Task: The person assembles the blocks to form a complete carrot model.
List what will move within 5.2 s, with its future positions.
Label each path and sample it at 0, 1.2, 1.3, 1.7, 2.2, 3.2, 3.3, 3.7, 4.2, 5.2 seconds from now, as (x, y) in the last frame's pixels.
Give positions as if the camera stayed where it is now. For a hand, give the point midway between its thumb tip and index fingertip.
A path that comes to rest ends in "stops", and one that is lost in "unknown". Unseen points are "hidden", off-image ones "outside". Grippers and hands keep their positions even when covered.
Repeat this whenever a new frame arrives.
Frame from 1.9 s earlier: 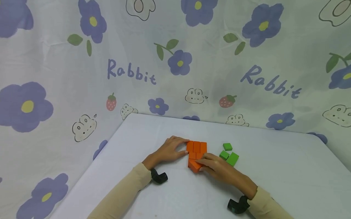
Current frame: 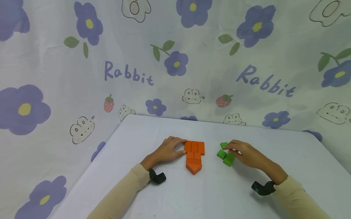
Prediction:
green rectangular block: (229, 159) (230, 157) (228, 153) (212, 140) (200, 135) (194, 139) stops
small green square block: (224, 145) (224, 145) (224, 145) (224, 145) (224, 145) (224, 145) (224, 145) (224, 145) (225, 145) (218, 132)
right hand: (225, 154) (231, 159) (229, 155) (213, 142) (199, 137) (194, 139) (196, 138) (221, 143) (223, 147) (217, 134)

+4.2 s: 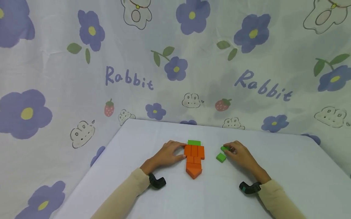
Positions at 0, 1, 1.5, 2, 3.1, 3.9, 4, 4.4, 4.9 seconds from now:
small green square block: (225, 149) (217, 136) (205, 136) (202, 140) (202, 139) (202, 139) (202, 139) (202, 139) hidden
small green square block: (221, 158) (221, 158) (221, 158) (221, 158) (221, 158) (222, 157) (222, 155) (207, 136) (188, 134)
right hand: (222, 151) (217, 137) (203, 138) (201, 141) (219, 154) (223, 157) (223, 155) (206, 137) (187, 134)

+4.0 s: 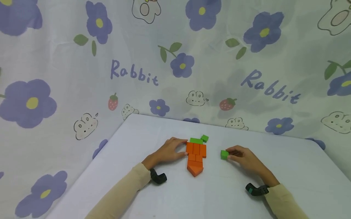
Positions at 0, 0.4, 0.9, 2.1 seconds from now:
small green square block: (224, 155) (210, 135) (191, 132) (188, 136)
right hand: (225, 155) (209, 136) (190, 132) (185, 136)

